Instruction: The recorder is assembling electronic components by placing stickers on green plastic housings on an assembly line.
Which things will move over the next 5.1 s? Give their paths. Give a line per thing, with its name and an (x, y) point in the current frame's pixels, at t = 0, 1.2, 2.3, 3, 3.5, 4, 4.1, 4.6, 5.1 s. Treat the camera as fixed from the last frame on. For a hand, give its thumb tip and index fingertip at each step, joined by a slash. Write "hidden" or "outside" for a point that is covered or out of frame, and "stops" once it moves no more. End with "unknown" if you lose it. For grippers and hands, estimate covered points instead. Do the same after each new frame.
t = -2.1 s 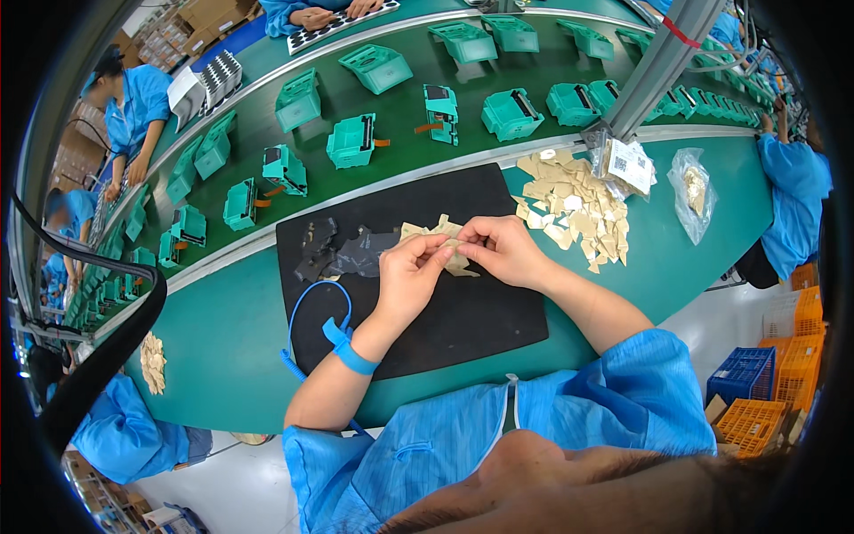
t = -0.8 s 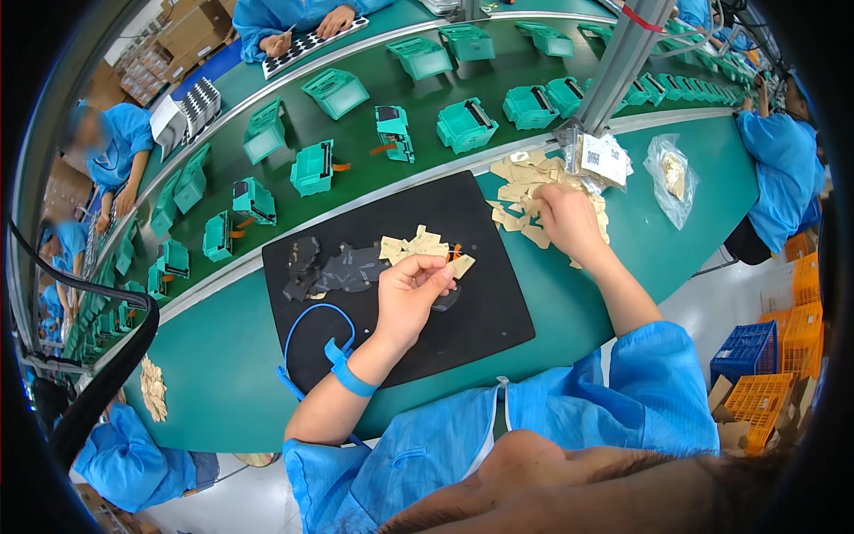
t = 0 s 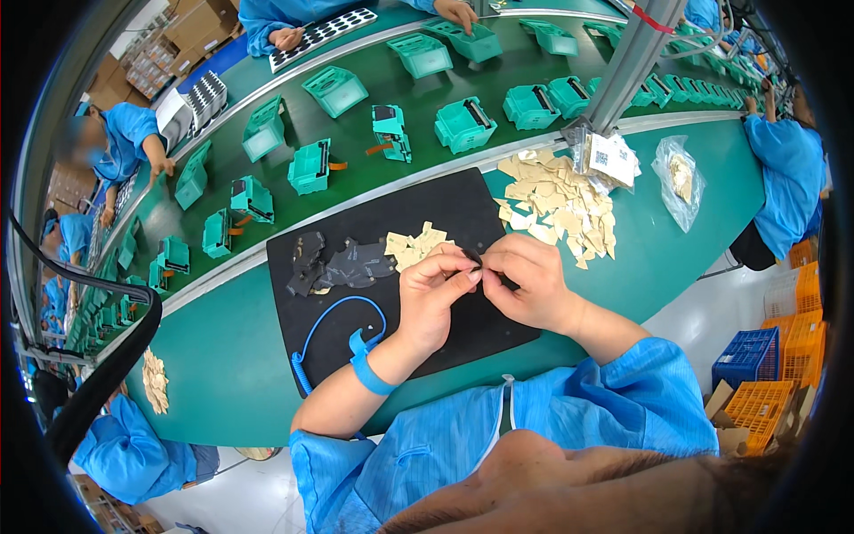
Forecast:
green plastic housing: (530, 105) (444, 295) (459, 270) (466, 269) (471, 269) (499, 251) (503, 253) (507, 257) (505, 264)
black adhesive sticker: (472, 260) (420, 291) (489, 257) (492, 255) (498, 253) (506, 251) (508, 250) (512, 252) (511, 258)
left hand: (475, 275)/(473, 268) (434, 298)/(396, 244) (477, 334)/(470, 290) (478, 333)/(474, 286) (474, 331)/(475, 283) (483, 325)/(469, 293) (484, 331)/(464, 296) (485, 346)/(463, 299) (485, 342)/(464, 309)
right hand: (486, 268)/(484, 264) (489, 278)/(482, 278) (490, 274)/(501, 271) (492, 276)/(501, 274) (494, 272)/(501, 272) (501, 287)/(503, 281) (501, 292)/(499, 277) (494, 301)/(518, 283) (494, 306)/(520, 295)

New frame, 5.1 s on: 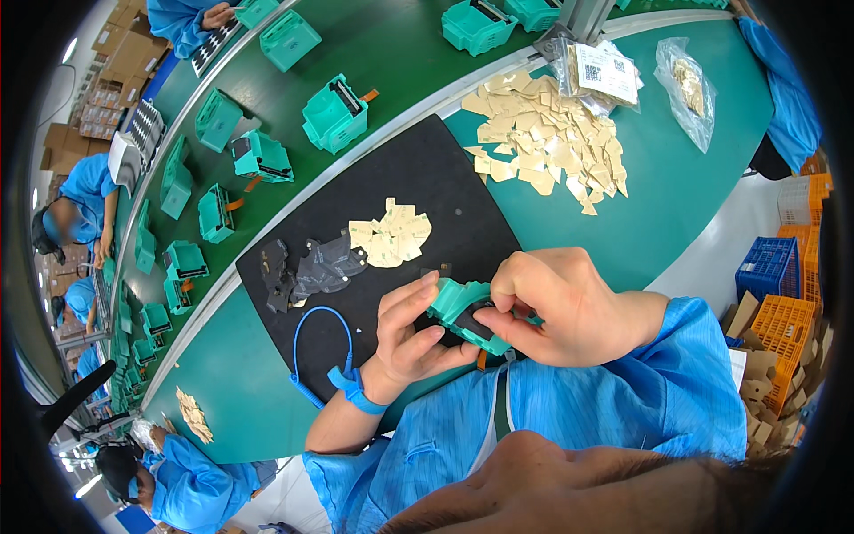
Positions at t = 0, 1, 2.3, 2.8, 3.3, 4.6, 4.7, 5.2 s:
green plastic housing: (471, 314) (467, 310) (366, 69) (302, 125) stops
black adhesive sticker: (474, 320) (467, 313) (360, 58) (293, 100) stops
black adhesive sticker: hidden hidden (439, 275) (396, 244) (425, 265) (428, 256) (442, 255) (471, 234)
left hand: (484, 340)/(444, 327) (484, 340)/(443, 325) (427, 269)/(396, 241) (390, 258)/(382, 235) (431, 275)/(435, 266) (433, 270)/(435, 265) (444, 268)/(446, 262) (466, 244)/(462, 230)
right hand: (481, 317)/(512, 307) (480, 315)/(511, 305) (375, 78)/(383, 38) (450, 266)/(441, 259) (462, 286)/(448, 274) (459, 265)/(453, 257) (469, 260)/(465, 257) (546, 170)/(545, 163)

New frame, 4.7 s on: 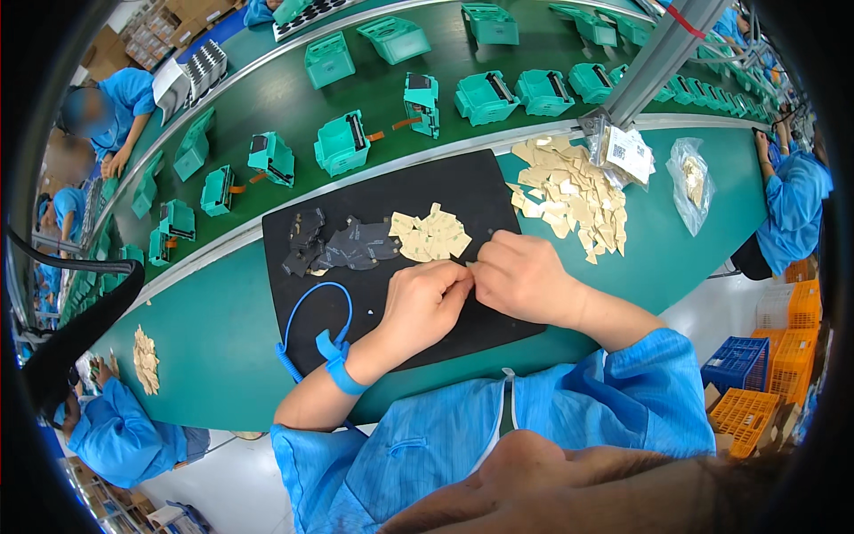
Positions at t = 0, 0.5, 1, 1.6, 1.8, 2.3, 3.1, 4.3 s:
green plastic housing: (591, 83) (591, 83) (591, 83) (591, 83) (591, 83) (572, 75) (452, 328) (503, 318)
black adhesive sticker: (468, 266) (502, 251) (515, 257) (512, 269) (506, 272) (464, 317) (392, 307) hidden
left hand: (460, 282)/(463, 278) (490, 262)/(489, 251) (491, 267)/(496, 259) (503, 289)/(505, 278) (487, 285)/(489, 282) (450, 315)/(435, 265) (393, 293)/(376, 235) (448, 323)/(453, 283)
right hand: (486, 280)/(485, 275) (565, 221)/(566, 215) (518, 272)/(527, 267) (515, 285)/(518, 281) (535, 264)/(539, 263) (573, 97)/(571, 90) (476, 300)/(466, 304) (485, 285)/(491, 279)

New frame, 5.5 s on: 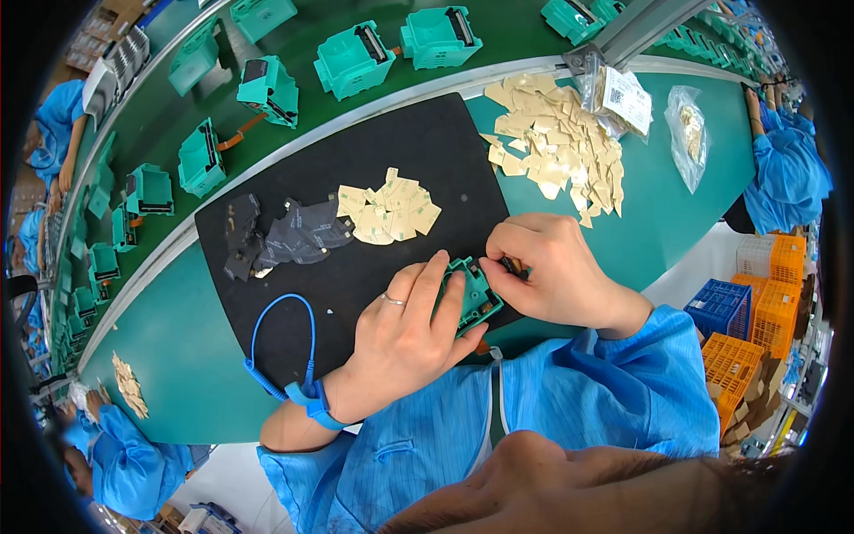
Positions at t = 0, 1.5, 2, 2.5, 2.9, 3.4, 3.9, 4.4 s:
green plastic housing: (470, 294) (479, 282) (474, 282) (464, 305) (504, 316) (495, 281) (498, 301) (499, 297)
black adhesive sticker: (514, 267) (512, 247) (511, 265) (510, 291) (507, 322) (534, 316) (509, 314) (511, 310)
left hand: (467, 321)/(456, 277) (466, 319)/(463, 268) (468, 314)/(467, 261) (448, 305)/(476, 257) (453, 305)/(444, 289) (449, 288)/(450, 277) (466, 305)/(443, 300) (466, 305)/(443, 301)
right hand: (497, 264)/(507, 262) (490, 255)/(502, 249) (483, 250)/(495, 246) (508, 270)/(504, 261) (495, 288)/(518, 279) (497, 301)/(520, 297) (486, 292)/(513, 280) (493, 291)/(514, 271)

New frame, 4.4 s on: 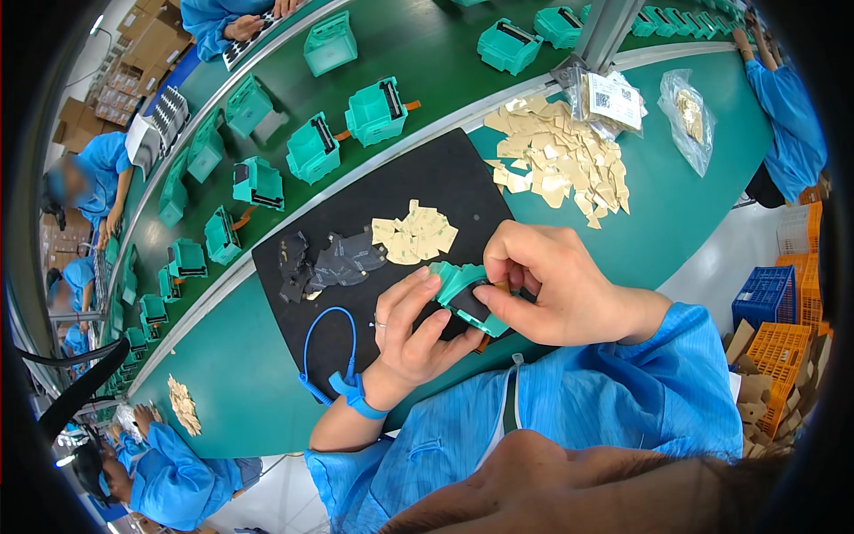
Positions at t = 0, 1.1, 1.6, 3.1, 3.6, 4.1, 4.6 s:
green plastic housing: (471, 296) (471, 292) (444, 309) (351, 124) stops
black adhesive sticker: (471, 303) (479, 292) (440, 315) (338, 101) stops
black adhesive sticker: hidden hidden hidden (440, 236) (441, 235) (435, 240) (442, 253)
left hand: (482, 315)/(448, 308) (479, 317)/(461, 313) (466, 316)/(443, 294) (439, 269)/(433, 251) (440, 247)/(430, 228) (438, 253)/(435, 247) (439, 259)/(439, 256)
right hand: (490, 297)/(503, 277) (490, 300)/(501, 282) (473, 332)/(444, 265) (462, 231)/(455, 212) (460, 237)/(462, 227) (454, 254)/(450, 246) (454, 254)/(459, 252)

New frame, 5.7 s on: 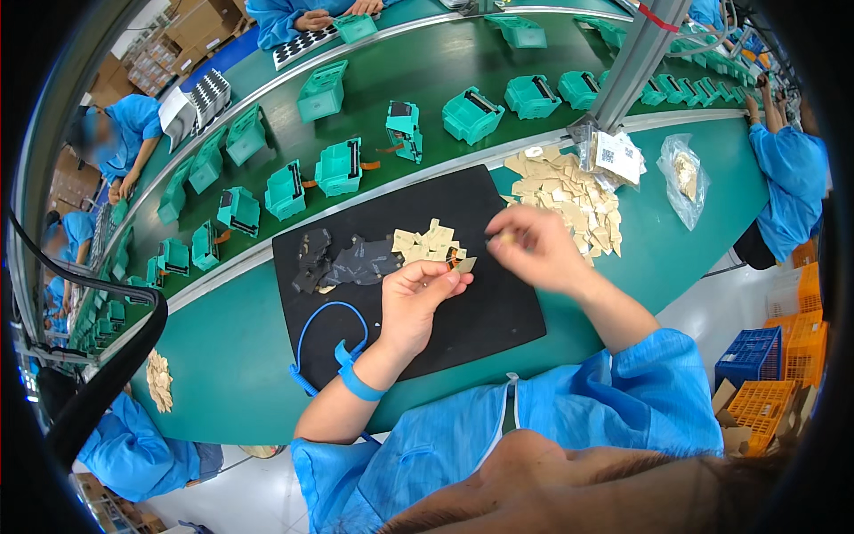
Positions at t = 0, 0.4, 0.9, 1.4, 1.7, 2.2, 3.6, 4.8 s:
green plastic housing: (580, 88) (580, 88) (580, 88) (580, 88) (580, 88) (580, 88) (580, 88) (476, 317)
black adhesive sticker: (459, 260) (452, 261) (452, 272) (451, 277) (448, 283) (450, 284) (453, 281) hidden
left hand: (450, 276)/(451, 268) (442, 276)/(445, 266) (450, 287)/(451, 279) (446, 291)/(444, 281) (450, 294)/(446, 283) (451, 294)/(446, 282) (444, 290)/(438, 259) (472, 308)/(434, 254)
right hand: (496, 242)/(496, 233) (464, 271)/(473, 261) (463, 278)/(463, 273) (461, 280)/(462, 277) (459, 282)/(462, 278) (460, 286)/(462, 279) (550, 153)/(550, 145) (506, 282)/(503, 267)

